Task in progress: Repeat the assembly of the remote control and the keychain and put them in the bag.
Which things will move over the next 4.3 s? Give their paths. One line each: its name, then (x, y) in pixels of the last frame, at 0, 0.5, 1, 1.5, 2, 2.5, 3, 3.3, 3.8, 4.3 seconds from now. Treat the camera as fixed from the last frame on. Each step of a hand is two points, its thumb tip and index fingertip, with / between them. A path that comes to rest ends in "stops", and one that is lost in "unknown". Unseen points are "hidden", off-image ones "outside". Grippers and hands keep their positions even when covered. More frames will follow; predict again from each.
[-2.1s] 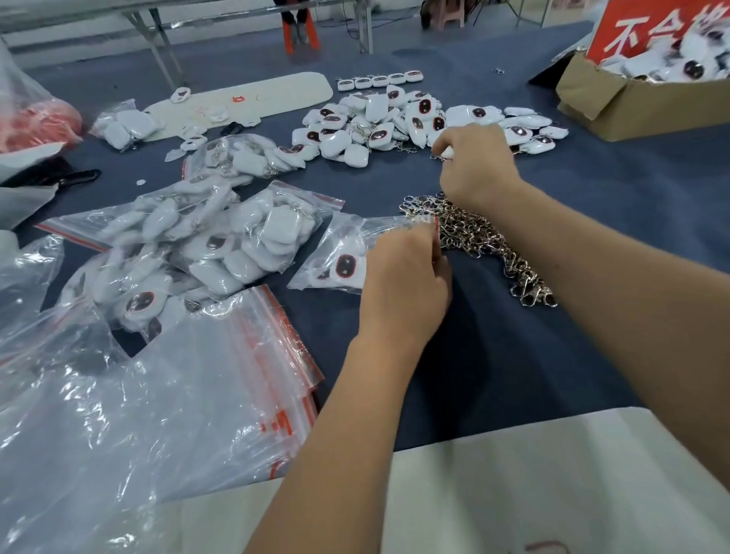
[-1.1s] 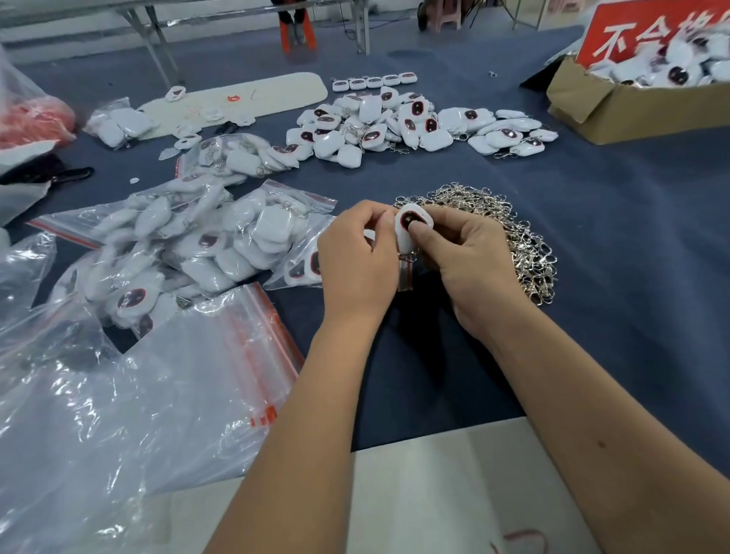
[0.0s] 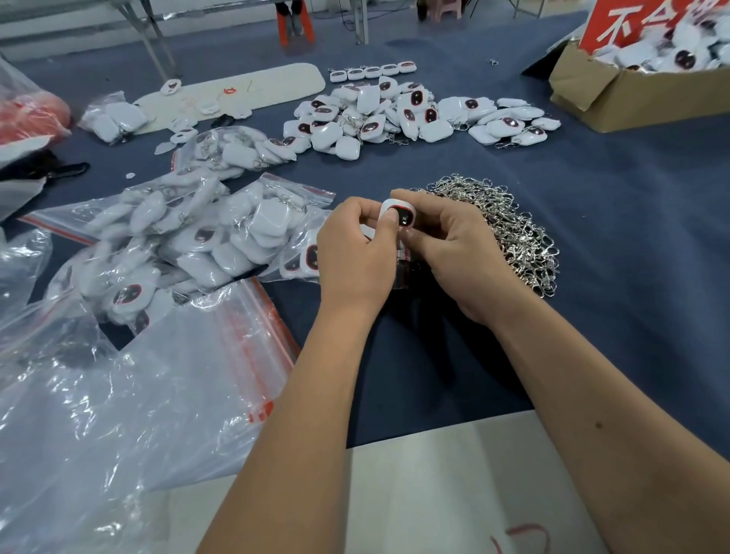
clear zip bag with red seal: (305, 251) (305, 251) (310, 247) (298, 254) (292, 252) (360, 233) (312, 242) (326, 243) (314, 247) (314, 247)
white remote keychain: (397, 218) (414, 208) (443, 190) (406, 202) hidden hidden hidden hidden hidden hidden
white remote keychain: (348, 147) (348, 147) (348, 147) (348, 147) (348, 147) (344, 143) (362, 166) (433, 177) (424, 209) (405, 219)
left hand: (390, 207)/(389, 222) (367, 202)/(379, 218) (387, 242)/(385, 241) (364, 216)/(372, 218) (364, 201)/(369, 205) (310, 201)/(327, 221) (406, 218)/(407, 237) (413, 244)/(426, 233) (406, 199)/(408, 249) (395, 205)/(407, 208)
right hand: (401, 236)/(388, 204) (406, 227)/(405, 196) (432, 199)/(443, 184) (403, 214)/(403, 205) (391, 218)/(387, 220) (360, 186)/(330, 149) (378, 165)/(363, 159) (452, 166)/(450, 152) (431, 198)/(419, 187) (408, 217)/(406, 201)

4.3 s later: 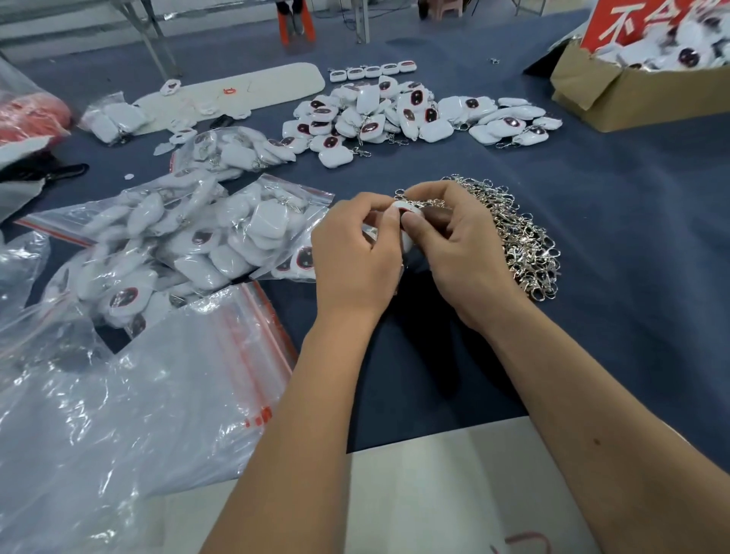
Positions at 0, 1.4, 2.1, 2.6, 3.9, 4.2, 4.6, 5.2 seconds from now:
clear zip bag with red seal: (302, 254) (308, 249) (283, 259) (331, 243) (305, 255) stops
white remote keychain: (404, 220) (446, 179) hidden hidden hidden hidden hidden hidden
white remote keychain: (335, 157) (335, 157) (335, 157) (335, 157) (416, 219) (410, 215) (400, 210) (439, 195)
left hand: (393, 207)/(405, 209) (386, 237)/(385, 231) (361, 195)/(362, 199) (347, 226)/(352, 215) (406, 213)/(407, 216) (401, 206)/(405, 211) (388, 200)/(391, 205) (404, 228)/(388, 222)
right hand: (407, 218)/(405, 202) (437, 191)/(437, 195) (388, 236)/(372, 230) (368, 182)/(356, 146) (427, 217)/(413, 207) (417, 217)/(402, 192) (407, 230)/(399, 206) (432, 207)/(438, 196)

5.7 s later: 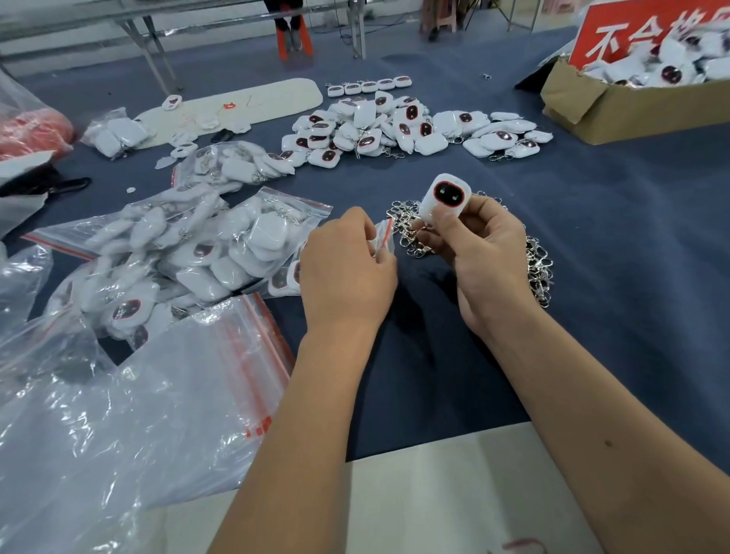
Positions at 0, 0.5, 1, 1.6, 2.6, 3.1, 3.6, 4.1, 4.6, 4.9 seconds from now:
clear zip bag with red seal: (294, 268) (284, 280) (324, 243) (342, 251) (296, 270) (296, 270) (296, 270) (296, 270) (295, 270) (287, 276)
white remote keychain: (445, 199) (388, 225) hidden hidden hidden hidden hidden hidden hidden hidden
white remote keychain: (368, 142) (368, 142) (368, 142) hidden (401, 218) (403, 226) (397, 223) (428, 206) (432, 198) (410, 195)
left hand: (378, 240)/(374, 239) (358, 211)/(361, 208) (339, 198)/(339, 197) (341, 227)/(355, 222) (385, 209)/(392, 204) (390, 221)/(395, 215) (380, 217)/(385, 215) (377, 224)/(375, 216) (377, 241)/(379, 235) (365, 227)/(369, 223)
right hand: (437, 203)/(436, 209) (386, 242)/(388, 235) (398, 255)/(356, 239) (376, 183)/(355, 143) (406, 219)/(406, 211) (401, 228)/(403, 223) (391, 237)/(389, 227) (419, 213)/(417, 214) (425, 205)/(424, 208) (408, 208)/(400, 208)

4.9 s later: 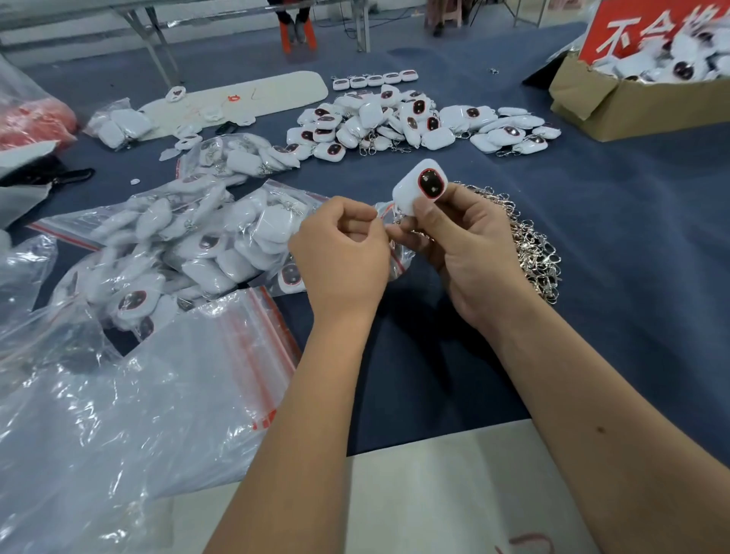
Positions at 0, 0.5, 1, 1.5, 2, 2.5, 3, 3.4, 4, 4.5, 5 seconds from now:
clear zip bag with red seal: (294, 268) (292, 269) (343, 242) (344, 242) (306, 261) (306, 261) (306, 261) (306, 261) (306, 261) (295, 267) (297, 263)
white remote keychain: (330, 151) (330, 151) (330, 151) (331, 166) (417, 171) (411, 220) (407, 225) (389, 215) (427, 197) (438, 191) (365, 216)
left hand: (372, 221)/(377, 217) (369, 206)/(374, 205) (349, 218)/(355, 216) (345, 220)/(355, 223) (309, 192)/(328, 195) (413, 219)/(415, 214) (402, 210)/(403, 215) (379, 199)/(378, 203) (383, 214)/(374, 207) (368, 230)/(375, 240) (376, 203)/(377, 211)
right hand: (417, 202)/(408, 202) (390, 253)/(373, 255) (360, 155)/(354, 157) (336, 174)/(332, 161) (424, 183)/(418, 152) (427, 218)/(426, 205) (416, 219)/(427, 196) (411, 221)/(407, 212) (421, 216)/(420, 212) (433, 200)/(429, 202) (387, 234)/(388, 253)

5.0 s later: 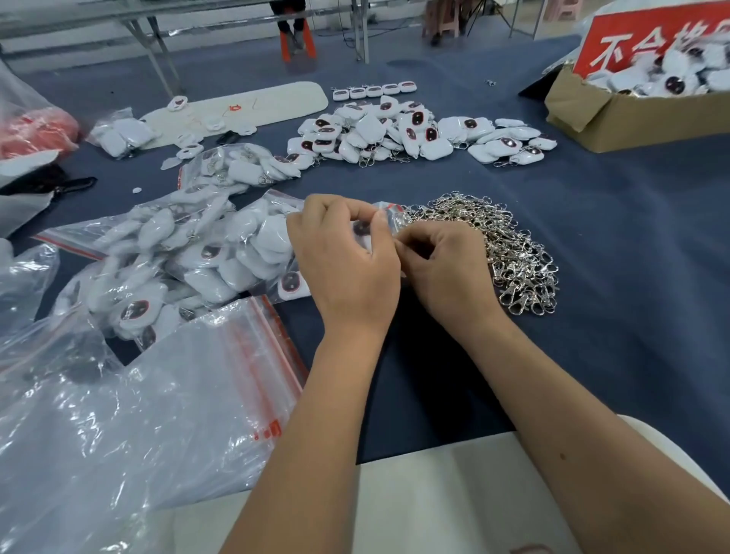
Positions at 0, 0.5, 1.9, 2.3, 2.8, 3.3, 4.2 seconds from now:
clear zip bag with red seal: (299, 274) (327, 248) (298, 273) (298, 273) (298, 273) (298, 273) (291, 279)
white remote keychain: (411, 142) (411, 142) (401, 217) (405, 231) (395, 227) (410, 217) (394, 221)
left hand: (376, 214)/(378, 223) (368, 206)/(368, 215) (387, 202)/(388, 215) (395, 219)/(398, 225) (385, 213)/(388, 217) (384, 213)/(378, 209) (368, 218)/(364, 213)
right hand: (387, 244)/(388, 263) (398, 201)/(389, 215) (414, 207)/(397, 238) (409, 229)/(405, 226) (404, 224)/(395, 223) (410, 225)/(405, 222) (401, 232)/(414, 217)

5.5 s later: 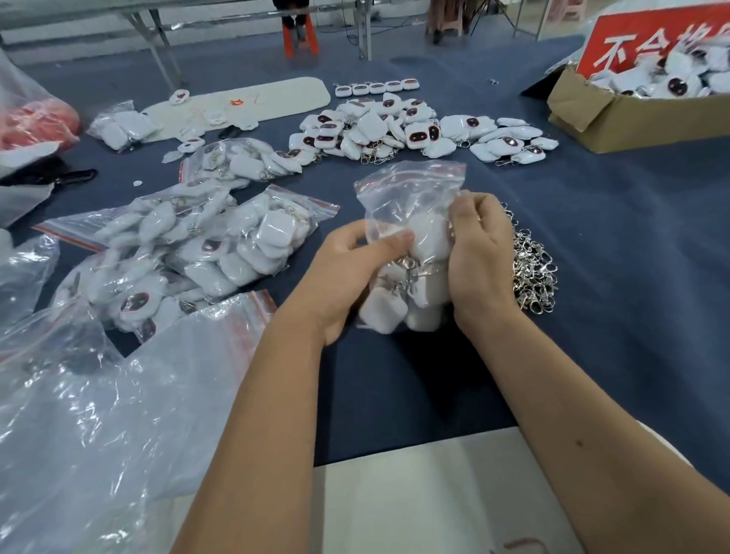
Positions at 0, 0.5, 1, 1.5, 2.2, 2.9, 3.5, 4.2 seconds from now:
clear zip bag with red seal: (411, 249) (422, 314) (415, 313) (417, 312) (414, 317) (414, 314) stops
left hand: (406, 241)/(403, 246) (381, 226)/(390, 248) (359, 236)/(359, 236) (391, 232)/(384, 216) (393, 233)/(390, 238) (387, 238)/(387, 242) (379, 246)/(381, 247) (374, 241)/(374, 243)
right hand: (462, 191)/(448, 215) (425, 211)/(425, 214) (420, 211)/(420, 237) (425, 224)/(426, 228) (405, 229)/(403, 235) (400, 235)/(398, 240) (404, 233)/(403, 240) (404, 231)/(403, 235)

